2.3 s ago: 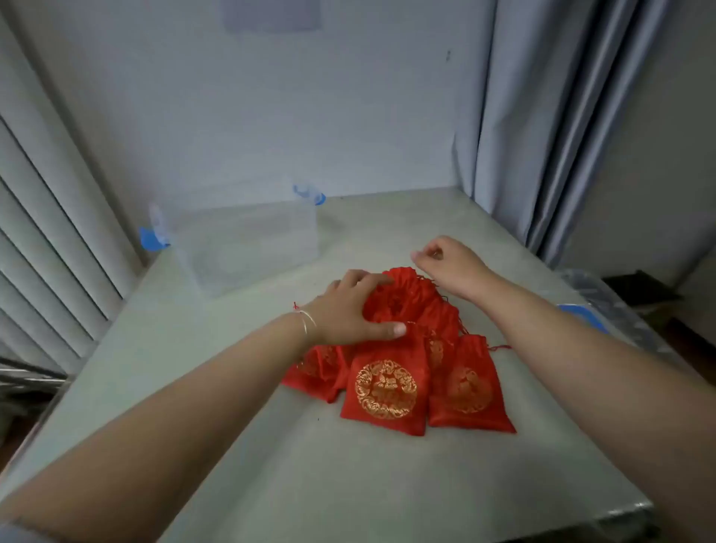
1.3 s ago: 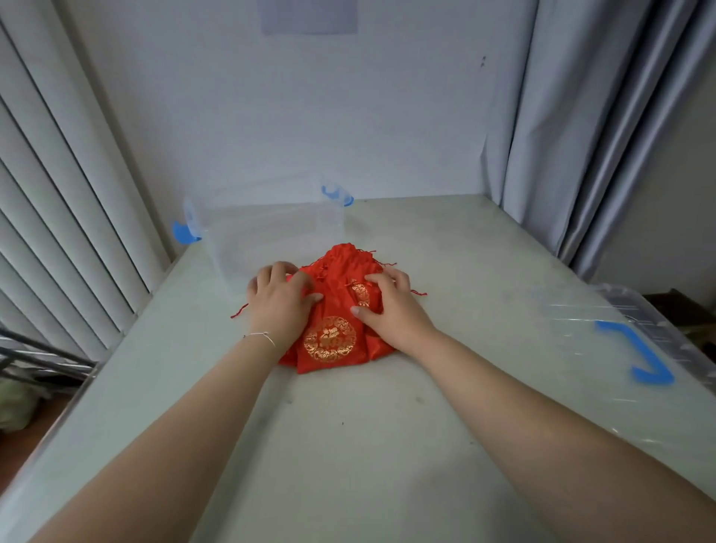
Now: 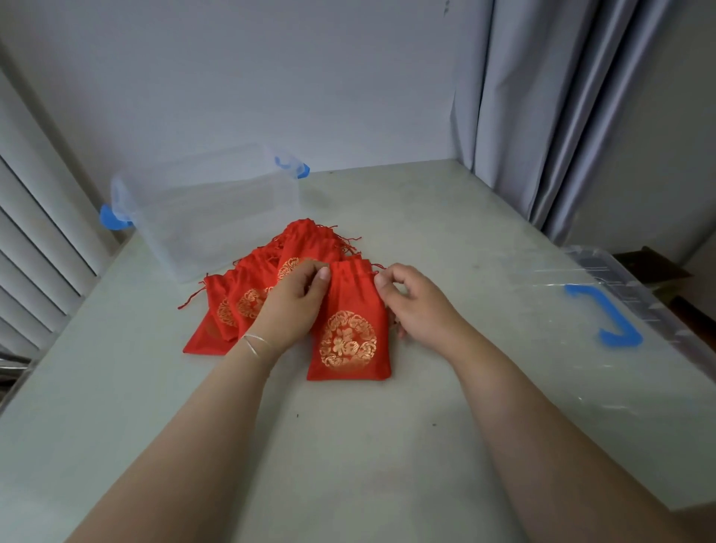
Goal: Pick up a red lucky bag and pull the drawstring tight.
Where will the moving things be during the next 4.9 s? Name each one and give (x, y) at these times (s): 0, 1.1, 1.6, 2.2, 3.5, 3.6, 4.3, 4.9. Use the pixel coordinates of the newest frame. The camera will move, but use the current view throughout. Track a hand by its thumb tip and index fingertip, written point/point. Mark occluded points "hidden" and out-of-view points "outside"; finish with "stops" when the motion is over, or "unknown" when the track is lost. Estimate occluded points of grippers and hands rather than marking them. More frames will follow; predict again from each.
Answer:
red drawstring lucky bag with gold emblem: (349, 327) (383, 317) (371, 335) (371, 354) (381, 361) (378, 352) (369, 358) (371, 375)
left hand: (327, 267)/(335, 284) (293, 256)/(308, 270) (347, 261)/(355, 269) (382, 298)/(380, 290) (395, 300)/(397, 311) (365, 277)/(380, 300) (382, 297)/(374, 279) (384, 315)/(386, 307)
right hand: (373, 275)/(376, 292) (400, 241)/(402, 252) (347, 288)/(345, 291) (366, 267)/(361, 277) (438, 238)/(422, 247) (423, 232)/(407, 249) (362, 271)/(348, 287) (400, 250)/(387, 268)

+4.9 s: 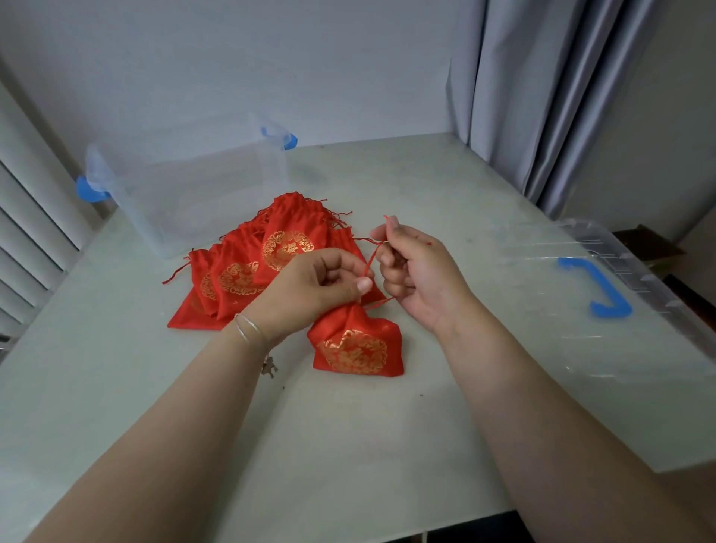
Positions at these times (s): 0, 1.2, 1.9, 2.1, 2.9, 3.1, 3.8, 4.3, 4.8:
red drawstring lucky bag with gold emblem: (357, 345) (365, 306) (327, 323) (328, 322) (345, 303) (366, 311) (353, 334) (353, 327) (350, 319)
left hand: (370, 285)/(372, 277) (339, 267)/(341, 254) (328, 256)/(340, 258) (335, 258)/(344, 261) (330, 246)/(326, 255) (360, 256)/(356, 267) (347, 289)/(349, 277) (342, 260)/(344, 263) (331, 261)/(331, 253)
right hand: (388, 219)/(374, 237) (360, 242)/(349, 230) (354, 266)/(345, 262) (353, 272)/(351, 269) (371, 251)/(368, 257) (364, 250)/(359, 263) (332, 269)/(347, 274) (348, 266)/(342, 263) (340, 270)/(347, 279)

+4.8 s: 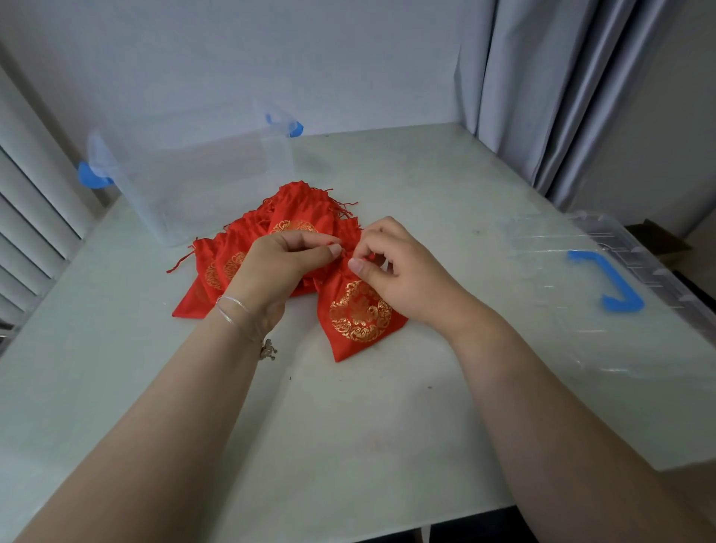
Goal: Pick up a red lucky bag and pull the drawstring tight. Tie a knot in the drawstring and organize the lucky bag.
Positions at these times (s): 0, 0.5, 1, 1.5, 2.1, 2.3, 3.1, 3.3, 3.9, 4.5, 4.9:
red drawstring lucky bag with gold emblem: (358, 310) (356, 307) (369, 316) (363, 312) (361, 313) (359, 314) (356, 319) (359, 303) (426, 248) (464, 269) (464, 269)
red drawstring lucky bag with gold emblem: (294, 221) (294, 221) (294, 221) (294, 221) (294, 221) (294, 221) (294, 221) (294, 221) (305, 230) (340, 223) (361, 261)
left hand: (339, 251)/(340, 243) (347, 254)/(347, 247) (361, 258)/(364, 254) (348, 262)/(361, 251) (355, 252)/(355, 247) (360, 246)/(357, 245) (356, 248)/(358, 249) (350, 247)/(353, 248) (316, 234)/(301, 216) (325, 241)/(319, 242) (332, 214)/(316, 263)
right hand: (349, 261)/(356, 269) (374, 223)/(360, 230) (363, 247)/(371, 268) (362, 243)/(372, 263) (363, 254)/(357, 245) (369, 261)/(357, 254) (369, 259)/(372, 258) (381, 250)/(385, 251) (428, 216)/(445, 190) (372, 219)/(365, 253) (380, 211)/(362, 231)

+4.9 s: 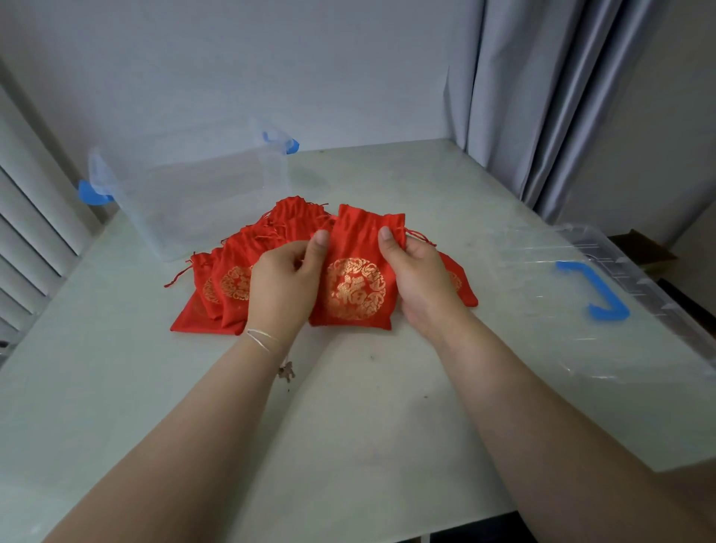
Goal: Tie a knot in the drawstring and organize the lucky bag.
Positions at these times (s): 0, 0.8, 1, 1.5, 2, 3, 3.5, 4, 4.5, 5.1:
red drawstring lucky bag with gold emblem: (357, 274) (345, 296) (347, 298) (345, 310) (348, 324) (348, 327) (351, 340) (349, 319) (360, 318) (348, 326)
left hand: (328, 229)/(314, 277) (270, 251)/(289, 253) (262, 251)/(290, 246) (285, 220)/(312, 236) (365, 285)/(355, 244) (356, 278)/(353, 266) (374, 289)/(374, 279) (342, 258)/(353, 255) (336, 276)/(349, 269) (349, 266)/(354, 263)
right hand: (374, 225)/(357, 245) (448, 217)/(421, 229) (454, 215)/(430, 225) (340, 268)/(336, 257) (355, 245)/(341, 255) (365, 243)/(352, 248) (393, 226)/(378, 233) (392, 232)/(380, 242) (360, 260)/(343, 254) (359, 266)/(355, 263)

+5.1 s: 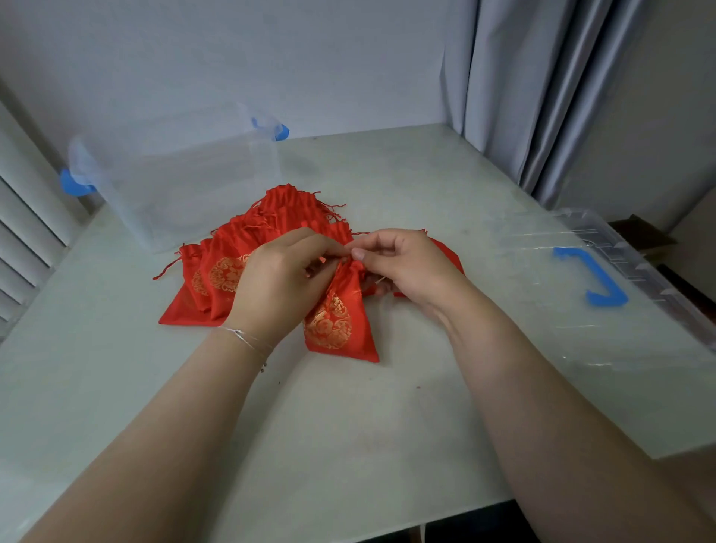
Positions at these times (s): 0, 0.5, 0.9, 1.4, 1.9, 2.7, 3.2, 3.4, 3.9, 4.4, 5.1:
red drawstring lucky bag with gold emblem: (338, 317) (341, 316) (341, 308) (336, 315) (326, 323) (327, 318) (324, 329) (324, 329) (328, 323) (326, 325) (327, 316)
left hand: (338, 254)/(344, 252) (338, 256)/(350, 254) (326, 255)/(345, 255) (345, 259)/(356, 258) (336, 252)/(327, 266) (335, 262)/(329, 256) (335, 286)/(343, 283) (343, 282)/(338, 277) (346, 266)/(349, 263) (340, 266)/(342, 260) (336, 272)/(335, 266)
right hand: (349, 254)/(345, 252) (357, 261)/(355, 259) (366, 251)/(363, 255) (357, 256)/(355, 256) (341, 263)/(339, 260) (347, 252)/(345, 254) (331, 264)/(329, 265) (326, 267)/(330, 245) (351, 240)/(343, 232) (344, 252)/(365, 279) (347, 255)/(330, 252)

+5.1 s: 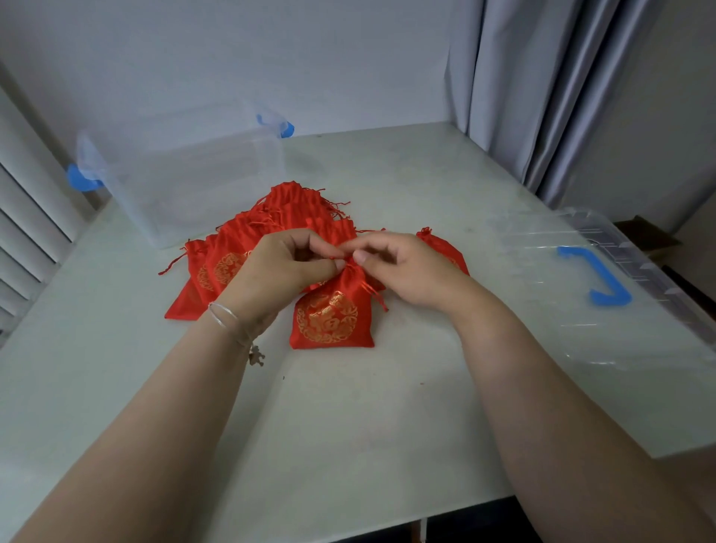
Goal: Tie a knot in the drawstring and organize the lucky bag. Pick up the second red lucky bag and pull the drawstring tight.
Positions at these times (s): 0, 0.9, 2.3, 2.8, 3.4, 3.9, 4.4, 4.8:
red drawstring lucky bag with gold emblem: (332, 311) (338, 318) (417, 256) (400, 286) stops
red drawstring lucky bag with gold emblem: (336, 233) (336, 233) (336, 233) (339, 247) (334, 276) (338, 271) (353, 271) (355, 264)
left hand: (340, 268)/(340, 262) (348, 260)/(351, 255) (316, 250)/(288, 237) (313, 242)/(323, 218) (323, 240)/(334, 242) (281, 213)/(301, 215) (273, 219)/(294, 230) (290, 187)/(313, 209)
right hand: (352, 252)/(335, 249) (356, 263)/(343, 254) (414, 208)/(432, 195) (395, 202)/(401, 235) (355, 229)/(351, 225) (398, 193)/(360, 198) (448, 174)/(417, 212) (346, 227)/(340, 204)

